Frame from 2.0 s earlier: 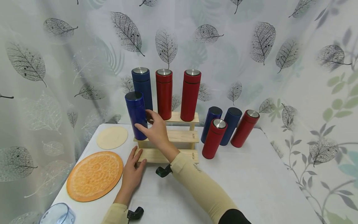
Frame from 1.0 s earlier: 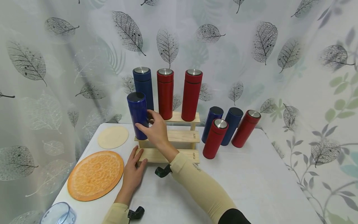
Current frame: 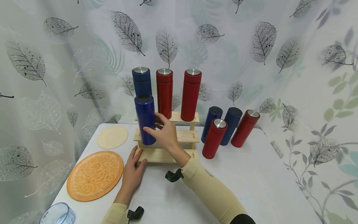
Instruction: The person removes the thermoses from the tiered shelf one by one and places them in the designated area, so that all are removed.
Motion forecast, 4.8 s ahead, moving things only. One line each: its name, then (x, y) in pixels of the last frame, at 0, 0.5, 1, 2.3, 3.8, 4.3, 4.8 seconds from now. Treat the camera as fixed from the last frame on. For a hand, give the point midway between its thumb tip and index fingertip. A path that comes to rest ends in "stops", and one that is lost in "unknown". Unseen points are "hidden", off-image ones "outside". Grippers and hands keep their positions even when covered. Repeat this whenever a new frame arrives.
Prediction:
glossy blue thermos: (146, 119) (153, 121) (162, 121) (181, 125) (205, 133) (216, 136) (226, 136)
right hand: (149, 120) (157, 122) (165, 122) (185, 126) (210, 135) (221, 138) (231, 138)

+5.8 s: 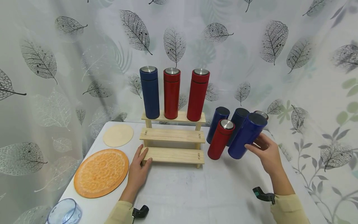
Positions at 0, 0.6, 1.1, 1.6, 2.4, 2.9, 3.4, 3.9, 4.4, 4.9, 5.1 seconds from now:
glossy blue thermos: (247, 136) (244, 138) (243, 140) (243, 143) stops
right hand: (250, 137) (247, 139) (245, 142) (245, 143) (245, 143) (245, 143) (246, 143) (249, 144) (258, 144) (268, 137) (267, 131)

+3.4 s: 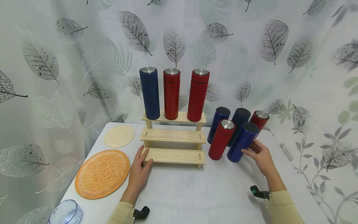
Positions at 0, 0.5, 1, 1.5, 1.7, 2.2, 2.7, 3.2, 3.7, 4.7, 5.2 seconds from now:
right hand: (247, 143) (250, 144) (259, 144) (269, 137) (268, 131) (255, 123) (243, 115) (237, 109) (227, 103) (211, 96) (206, 93)

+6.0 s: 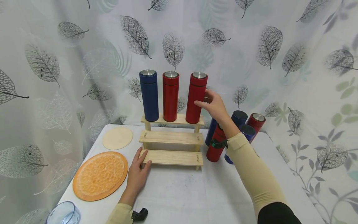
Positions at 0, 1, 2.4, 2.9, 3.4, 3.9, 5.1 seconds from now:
matte red thermos with steel lid: (196, 98) (196, 99) (198, 104) (198, 108) (201, 113) (205, 119) (220, 131)
right hand: (198, 96) (200, 97) (201, 102) (201, 107) (204, 112) (208, 119) (225, 131)

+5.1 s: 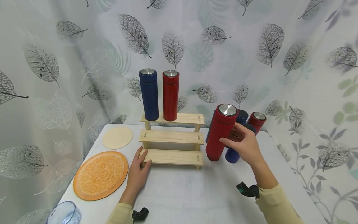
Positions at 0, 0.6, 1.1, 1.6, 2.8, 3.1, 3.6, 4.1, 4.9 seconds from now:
matte red thermos with steel lid: (220, 130) (228, 136) (235, 139) (247, 141) (261, 141) stops
right hand: (225, 130) (234, 136) (242, 139) (255, 140) (269, 140) (271, 140) (269, 140) stops

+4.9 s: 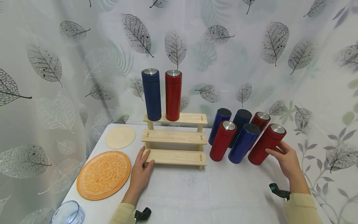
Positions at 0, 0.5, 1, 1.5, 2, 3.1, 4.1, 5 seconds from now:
right hand: (271, 142) (272, 142) (272, 143) (272, 148) (274, 154) (260, 128) (233, 112) (213, 105)

